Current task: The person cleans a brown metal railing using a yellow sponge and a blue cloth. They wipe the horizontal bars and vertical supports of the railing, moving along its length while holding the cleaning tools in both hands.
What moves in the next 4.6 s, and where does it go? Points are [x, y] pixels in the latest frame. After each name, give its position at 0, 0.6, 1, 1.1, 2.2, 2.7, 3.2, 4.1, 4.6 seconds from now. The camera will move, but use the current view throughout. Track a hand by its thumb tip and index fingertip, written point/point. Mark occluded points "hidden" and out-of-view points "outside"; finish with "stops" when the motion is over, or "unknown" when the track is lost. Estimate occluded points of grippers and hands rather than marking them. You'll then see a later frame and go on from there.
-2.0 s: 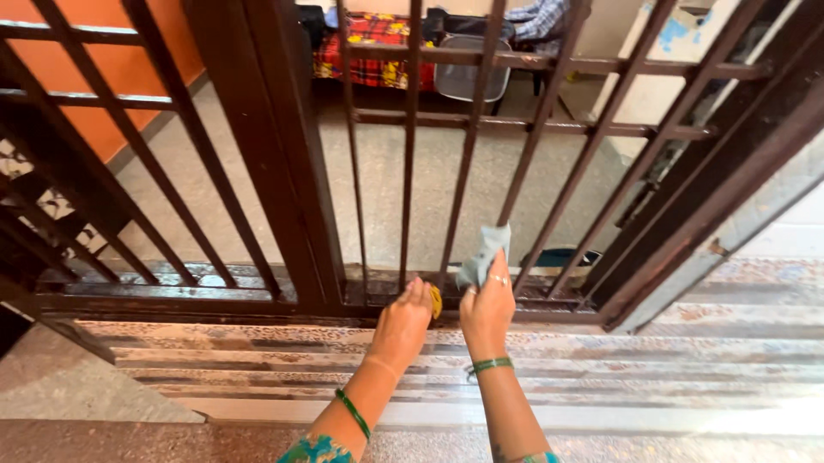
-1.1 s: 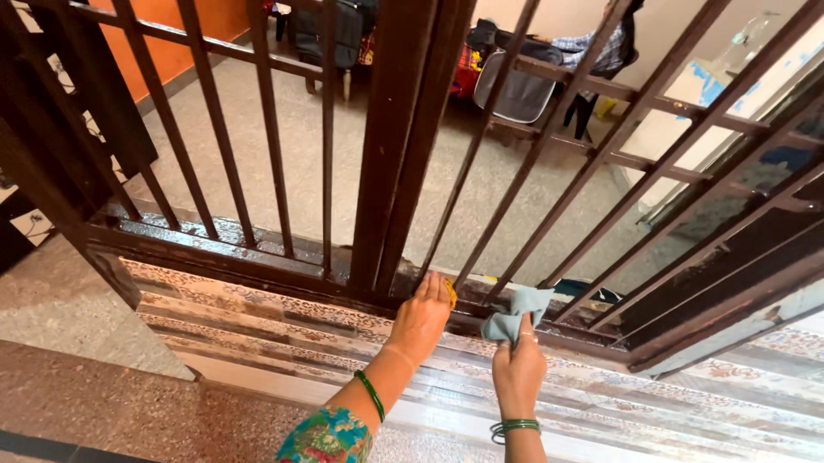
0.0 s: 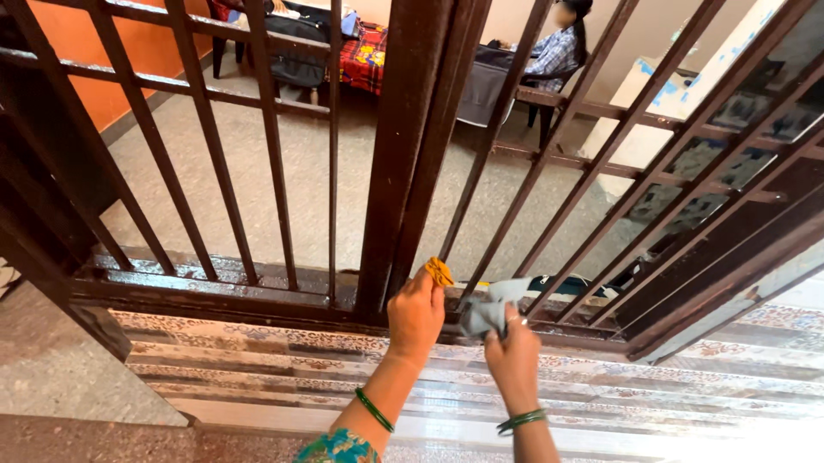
yellow sponge: [439, 273] [435, 303] [433, 306] [451, 307] [453, 319] [454, 318] [455, 320] [455, 322] [499, 256]
light blue cloth: [494, 309] [461, 315] hidden hidden [633, 336] [614, 339] [659, 299] [642, 282] [627, 310]
left hand: [439, 284]/[432, 272] [429, 311]/[425, 287] [448, 321]/[442, 302] [446, 318]/[440, 307] [442, 320]/[442, 319] [443, 324]/[444, 321] [442, 327]/[444, 322] [440, 320]/[439, 301] [502, 271]/[488, 241]
right hand: [494, 334]/[506, 306] [463, 344]/[468, 314] [437, 336]/[442, 309] [450, 334]/[451, 321] [634, 356]/[661, 336] [617, 354]/[623, 338] [655, 311]/[662, 298] [627, 304]/[659, 276] [615, 333]/[652, 308]

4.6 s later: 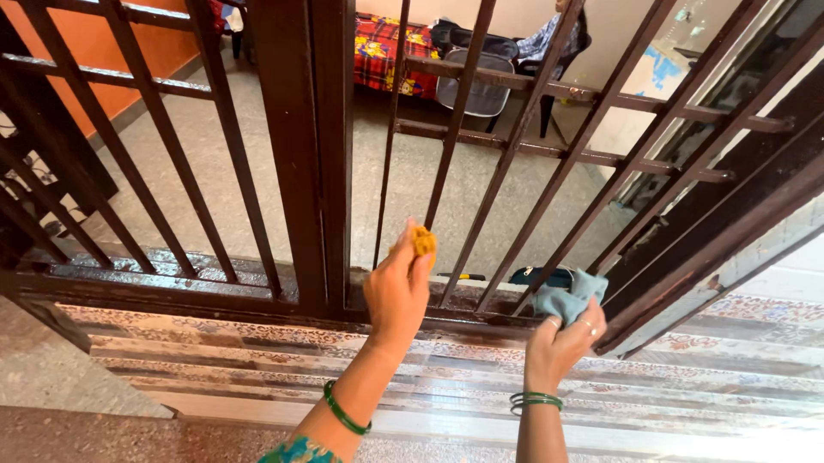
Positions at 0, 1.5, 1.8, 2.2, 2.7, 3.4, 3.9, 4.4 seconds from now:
yellow sponge: [422, 240] [377, 235] [383, 251] [374, 297] [410, 256] [416, 286] [370, 324] [205, 263]
light blue cloth: [569, 297] [510, 232] [495, 274] [485, 296] [458, 245] [442, 289] [423, 304] [363, 312]
left hand: [425, 255]/[412, 225] [378, 245]/[366, 212] [385, 265]/[376, 237] [371, 306]/[362, 276] [412, 266]/[399, 232] [415, 299]/[406, 293] [355, 323]/[360, 302] [210, 269]/[184, 234]
right hand: [557, 321]/[593, 295] [496, 259]/[525, 222] [482, 296]/[506, 266] [478, 325]/[499, 288] [452, 268]/[467, 236] [439, 315]/[443, 283] [420, 335]/[446, 293] [349, 336]/[362, 312]

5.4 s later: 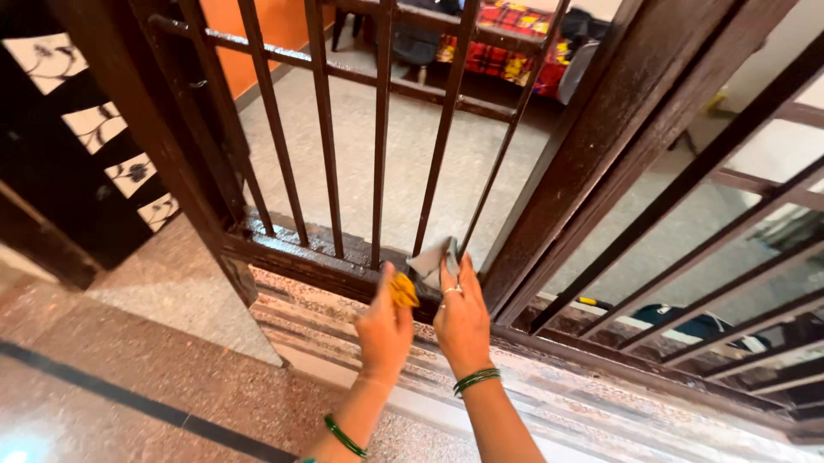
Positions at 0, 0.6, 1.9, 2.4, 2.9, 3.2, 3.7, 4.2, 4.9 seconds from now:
yellow sponge: [403, 291] [423, 250] [393, 218] [394, 257] [339, 253] [369, 206] [370, 249] [307, 235] [341, 236]
light blue cloth: [435, 261] [445, 274] [422, 274] [407, 262] [393, 236] [393, 262] [377, 244] [357, 232] [346, 253]
left hand: [402, 301]/[386, 266] [429, 257]/[414, 230] [394, 227]/[385, 197] [391, 263]/[390, 246] [342, 251]/[332, 229] [371, 217]/[363, 191] [368, 258]/[365, 236] [312, 239]/[297, 211] [339, 245]/[334, 222]
right hand: [454, 300]/[444, 258] [450, 314]/[443, 274] [421, 302]/[413, 270] [414, 288]/[402, 252] [398, 270]/[385, 233] [395, 289]/[385, 263] [386, 285]/[376, 242] [367, 261]/[357, 228] [358, 291]/[347, 251]

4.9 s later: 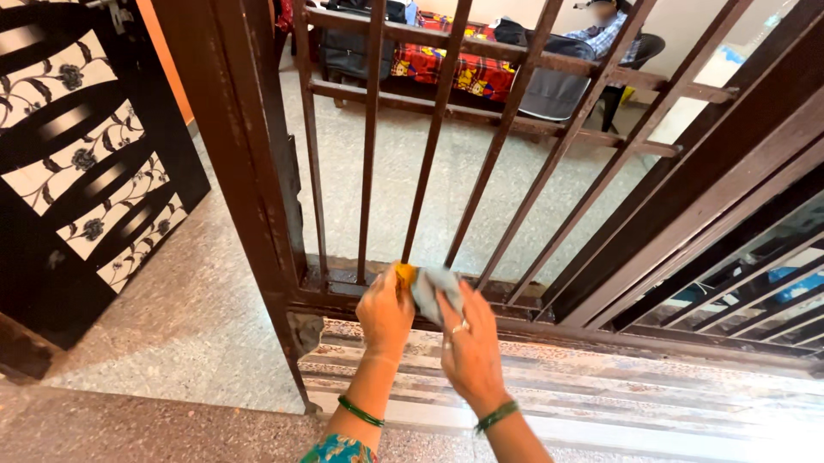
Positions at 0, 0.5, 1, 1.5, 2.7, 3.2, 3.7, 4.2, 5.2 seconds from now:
yellow sponge: [406, 274] [358, 289] [375, 237] [365, 277] [321, 287] [325, 293] [370, 281] [375, 275] [480, 241]
light blue cloth: [435, 291] [395, 264] [404, 284] [398, 284] [350, 290] [492, 287] [544, 319] [539, 310] [562, 286]
left hand: [404, 284]/[397, 260] [365, 294]/[349, 269] [379, 246]/[367, 223] [365, 289]/[356, 261] [323, 306]/[320, 281] [326, 306]/[314, 289] [371, 291]/[365, 274] [377, 290]/[378, 268] [486, 253]/[472, 232]
right hand: [454, 329]/[441, 289] [418, 297]/[396, 260] [418, 312]/[399, 285] [420, 318]/[399, 284] [350, 316]/[358, 286] [466, 320]/[491, 302] [544, 347]/[548, 316] [531, 321]/[543, 300] [549, 303]/[564, 279]

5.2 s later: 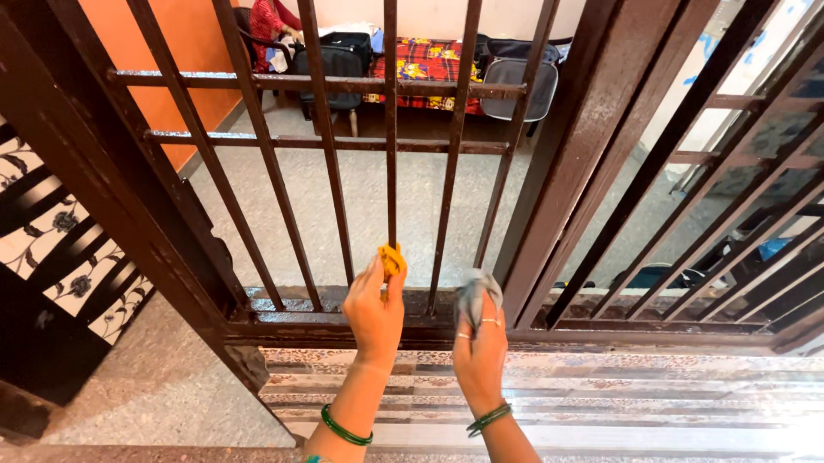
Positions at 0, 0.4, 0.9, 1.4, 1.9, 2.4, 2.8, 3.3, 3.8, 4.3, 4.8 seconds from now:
yellow sponge: [390, 260] [391, 302] [339, 256] [355, 291] [352, 304] [317, 270] [332, 302] [287, 296] [281, 270] [300, 315] [253, 287]
light blue cloth: [478, 295] [434, 252] [429, 295] [413, 281] [408, 272] [403, 308] [382, 273] [382, 275] [372, 320] [333, 269] [341, 317]
left hand: [397, 271]/[381, 252] [393, 312]/[384, 305] [338, 268]/[323, 247] [363, 299]/[349, 287] [354, 314]/[343, 303] [334, 274]/[318, 281] [344, 308]/[331, 309] [292, 300]/[277, 292] [297, 271]/[284, 277] [312, 320]/[300, 321] [270, 287]/[260, 304]
right hand: [467, 313]/[479, 287] [424, 268]/[442, 246] [423, 309]/[435, 290] [419, 308]/[428, 265] [407, 288]/[411, 264] [412, 331]/[413, 296] [393, 298]/[399, 248] [382, 291]/[384, 273] [389, 346]/[384, 303] [341, 285]/[342, 247] [352, 339]/[352, 297]

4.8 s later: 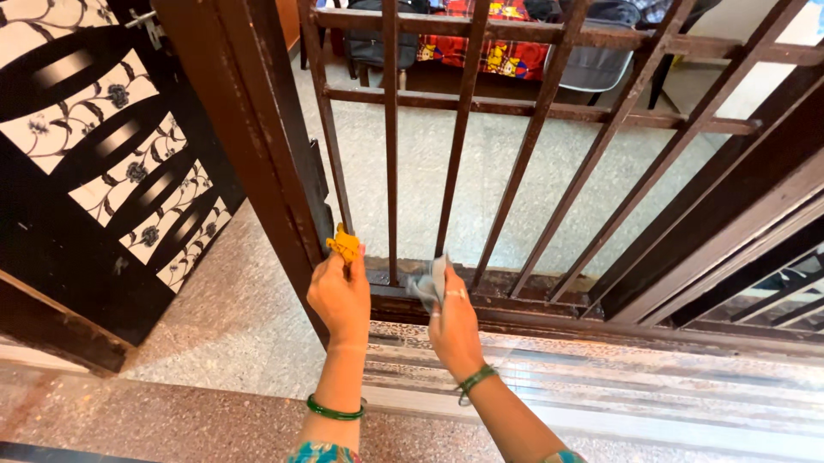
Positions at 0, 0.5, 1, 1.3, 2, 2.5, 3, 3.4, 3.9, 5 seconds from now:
yellow sponge: [344, 246] [349, 267] [348, 296] [415, 290] [471, 304] [497, 292] [512, 296] [582, 281] [545, 290] [553, 295]
light blue cloth: [430, 283] [384, 300] [415, 293] [484, 298] [570, 293] [548, 302] [705, 270] [634, 307] [740, 250] [812, 291]
left hand: [361, 247]/[349, 263] [363, 271]/[351, 286] [362, 297]/[351, 306] [420, 294]/[408, 287] [464, 317]/[459, 304] [495, 304]/[490, 294] [518, 312]/[509, 297] [575, 296]/[567, 275] [544, 305]/[538, 306] [548, 308]/[542, 285]
right hand: [441, 306]/[443, 264] [408, 315]/[398, 294] [438, 307]/[428, 290] [502, 318]/[498, 293] [577, 310]/[591, 289] [566, 323]/[559, 302] [716, 307]/[735, 266] [645, 331]/[644, 319] [742, 278]/[771, 237] [803, 318]/outside

